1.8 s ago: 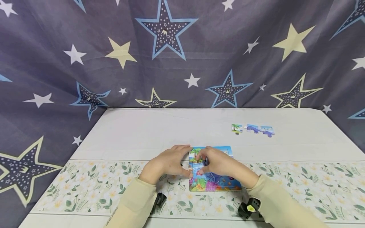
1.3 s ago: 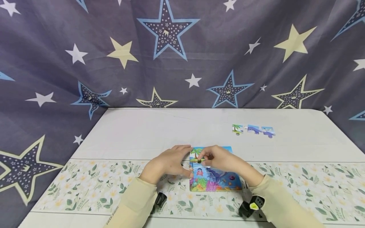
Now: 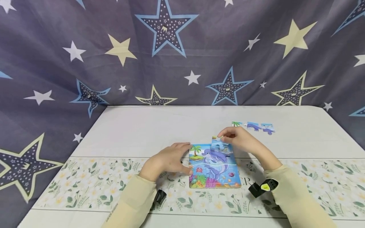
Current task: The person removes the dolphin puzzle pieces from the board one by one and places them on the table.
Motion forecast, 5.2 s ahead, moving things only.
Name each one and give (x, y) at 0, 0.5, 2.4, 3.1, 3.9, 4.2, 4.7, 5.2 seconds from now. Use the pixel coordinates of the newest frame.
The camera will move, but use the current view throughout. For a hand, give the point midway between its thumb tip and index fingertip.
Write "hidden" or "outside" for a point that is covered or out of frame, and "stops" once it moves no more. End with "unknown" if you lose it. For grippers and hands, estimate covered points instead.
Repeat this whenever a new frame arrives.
blue water puzzle piece: (217, 144) (230, 137) (238, 138) stops
right hand: (216, 138) (228, 131) (237, 132) (220, 136) (207, 152) (207, 156) (206, 159) (206, 161)

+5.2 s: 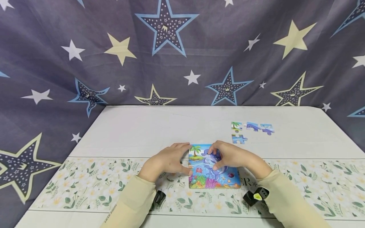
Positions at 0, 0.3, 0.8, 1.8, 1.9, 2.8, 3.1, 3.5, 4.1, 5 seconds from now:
dolphin belly puzzle piece: (212, 163) (212, 162) (212, 161) (211, 160) (211, 159) (224, 146) (229, 145) (238, 141) (247, 138) (253, 137)
right hand: (206, 161) (206, 161) (207, 160) (206, 156) (206, 155) (219, 143) (224, 139) (232, 131) (241, 128) (249, 130)

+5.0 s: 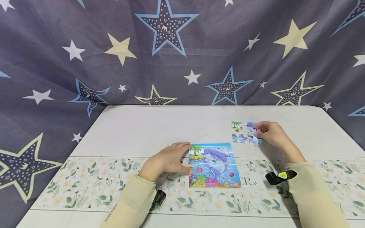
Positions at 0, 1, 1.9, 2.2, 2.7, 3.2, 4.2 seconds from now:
right hand: (249, 130) (249, 131) (228, 135) (223, 141) (217, 151) (216, 160) (216, 163)

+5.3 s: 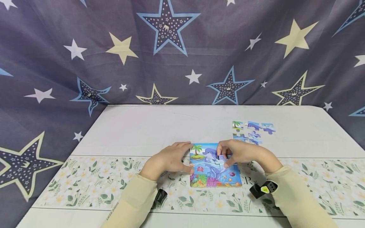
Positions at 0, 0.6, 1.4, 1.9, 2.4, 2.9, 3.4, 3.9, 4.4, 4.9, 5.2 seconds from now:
blue and purple puzzle piece: (225, 161) (226, 161) (231, 149) (239, 142) (253, 135) (266, 133) (272, 133) (271, 137) (270, 138) (271, 138) (273, 139)
right hand: (217, 161) (218, 162) (226, 151) (234, 144) (245, 134) (257, 129) (264, 131) (265, 134) (264, 135) (266, 133) (263, 131)

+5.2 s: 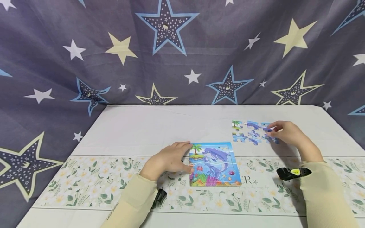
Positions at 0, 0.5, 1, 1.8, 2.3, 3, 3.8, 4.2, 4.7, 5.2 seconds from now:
right hand: (262, 131) (250, 129) (238, 130) (222, 139) (212, 146) (202, 156) (196, 168) stops

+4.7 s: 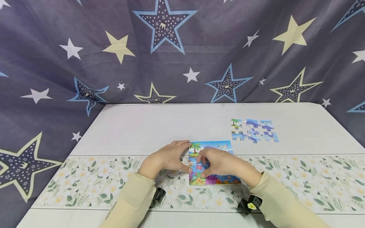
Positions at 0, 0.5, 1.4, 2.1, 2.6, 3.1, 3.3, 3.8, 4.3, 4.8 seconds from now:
crab and coral puzzle piece: (199, 174) (199, 174) (199, 171) (202, 169) (211, 162) (220, 154) (224, 153) (232, 149) (237, 145) (241, 145)
right hand: (196, 169) (196, 169) (195, 165) (197, 162) (204, 155) (213, 148) (217, 146) (225, 142) (230, 138) (235, 137)

